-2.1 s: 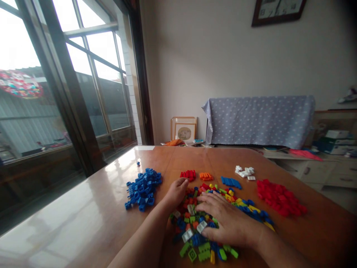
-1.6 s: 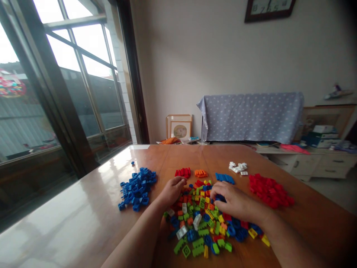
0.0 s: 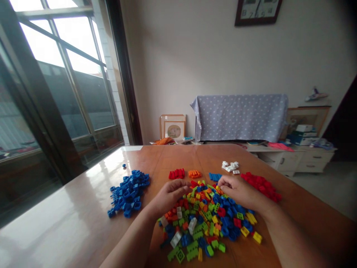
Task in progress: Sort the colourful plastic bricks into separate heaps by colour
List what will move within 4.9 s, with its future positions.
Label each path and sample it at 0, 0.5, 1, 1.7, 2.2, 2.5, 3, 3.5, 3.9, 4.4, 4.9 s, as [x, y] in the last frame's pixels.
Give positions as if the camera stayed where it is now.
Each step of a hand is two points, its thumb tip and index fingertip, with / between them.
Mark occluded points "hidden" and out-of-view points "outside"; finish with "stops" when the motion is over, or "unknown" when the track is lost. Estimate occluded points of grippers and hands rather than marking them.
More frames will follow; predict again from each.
small blue brick: hidden hidden hidden hidden [215, 196] [215, 197] [207, 195] [195, 194] [179, 177] hidden hidden
left hand: [190, 188]/[192, 188] [178, 178]/[179, 180] [181, 186]/[182, 183] [186, 190]/[189, 188] [188, 191]/[192, 187] [189, 193]/[192, 188] [193, 198]/[196, 191] [198, 201]/[202, 192] [180, 178]/[180, 182] [147, 176]/[149, 172] [157, 176]/[157, 173]
right hand: [222, 189]/[220, 190] [222, 188]/[219, 189] [225, 185]/[224, 188] [217, 195]/[215, 191] [218, 202]/[213, 196] [217, 202]/[212, 198] [209, 197]/[207, 195] [197, 194]/[198, 193] [202, 187]/[201, 181] [209, 180]/[206, 180] [214, 176]/[211, 177]

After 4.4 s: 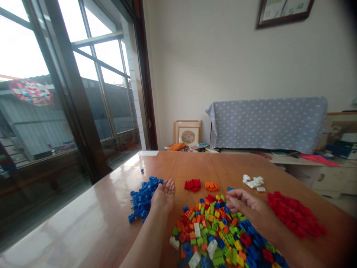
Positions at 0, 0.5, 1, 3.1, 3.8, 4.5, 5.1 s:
left hand: [165, 184]/[166, 181] [174, 185]/[174, 182] [193, 196]/[194, 191] [162, 183]/[163, 179] [203, 201]/[203, 196] [208, 205]/[209, 210] [212, 216]/[216, 207]
right hand: [232, 198]/[227, 197] [237, 194]/[233, 193] [232, 206]/[227, 199] [228, 204]/[225, 202] [221, 222]/[214, 206] [223, 220]/[217, 209] [221, 216]/[210, 205]

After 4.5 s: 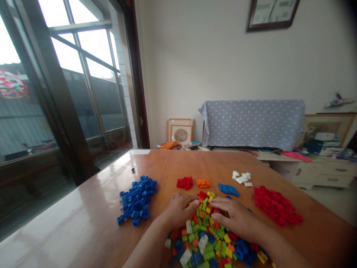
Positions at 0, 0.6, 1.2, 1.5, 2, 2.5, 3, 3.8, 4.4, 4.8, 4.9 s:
small blue brick: hidden [202, 204] [157, 179] hidden hidden hidden hidden hidden hidden hidden hidden
small blue brick: hidden hidden hidden hidden hidden hidden [214, 204] [212, 207] [205, 205] [204, 206] [199, 198]
left hand: [200, 202]/[200, 207] [203, 212]/[207, 203] [157, 180]/[161, 179] [151, 182]/[154, 178] [183, 187]/[184, 189] unknown
right hand: [214, 216]/[208, 206] [212, 212]/[202, 202] [215, 202]/[208, 196] [219, 199]/[212, 194] [222, 199]/[218, 196] [217, 207]/[211, 205] [219, 205]/[214, 203] [213, 210]/[208, 209] [207, 207]/[203, 205] [208, 205]/[208, 203] [210, 202]/[210, 201]

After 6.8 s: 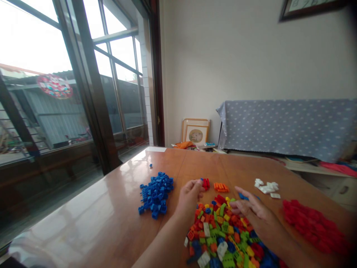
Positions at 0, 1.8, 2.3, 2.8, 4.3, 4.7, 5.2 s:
small blue brick: hidden hidden hidden hidden hidden [275, 237] [260, 227]
left hand: [201, 182]/[202, 187] [190, 189]/[187, 184] [201, 195]/[202, 191] [210, 210]/[216, 203] [213, 212]/[218, 204] stops
right hand: [240, 203]/[235, 189] [248, 199]/[242, 195] [231, 203]/[226, 196] [216, 200]/[217, 203] outside [278, 246]/[272, 238] [265, 235]/[256, 228]

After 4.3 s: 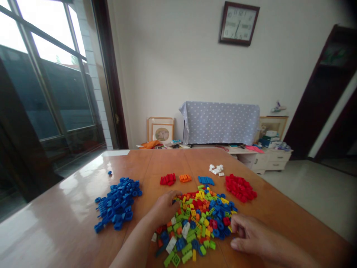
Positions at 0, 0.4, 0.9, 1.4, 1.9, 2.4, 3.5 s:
small blue brick: hidden [221, 205] [212, 202] [203, 202] [195, 196] [191, 197] [199, 191]
left hand: [179, 203]/[182, 194] [179, 204]/[182, 194] [179, 204]/[181, 195] [184, 210]/[184, 198] [189, 210]/[187, 199] [187, 205]/[189, 199] unknown
right hand: [235, 242]/[237, 237] [222, 211]/[219, 207] [215, 207]/[210, 204] [203, 206]/[201, 206] [192, 199]/[190, 196] [192, 199]/[187, 194] [200, 192]/[199, 187]

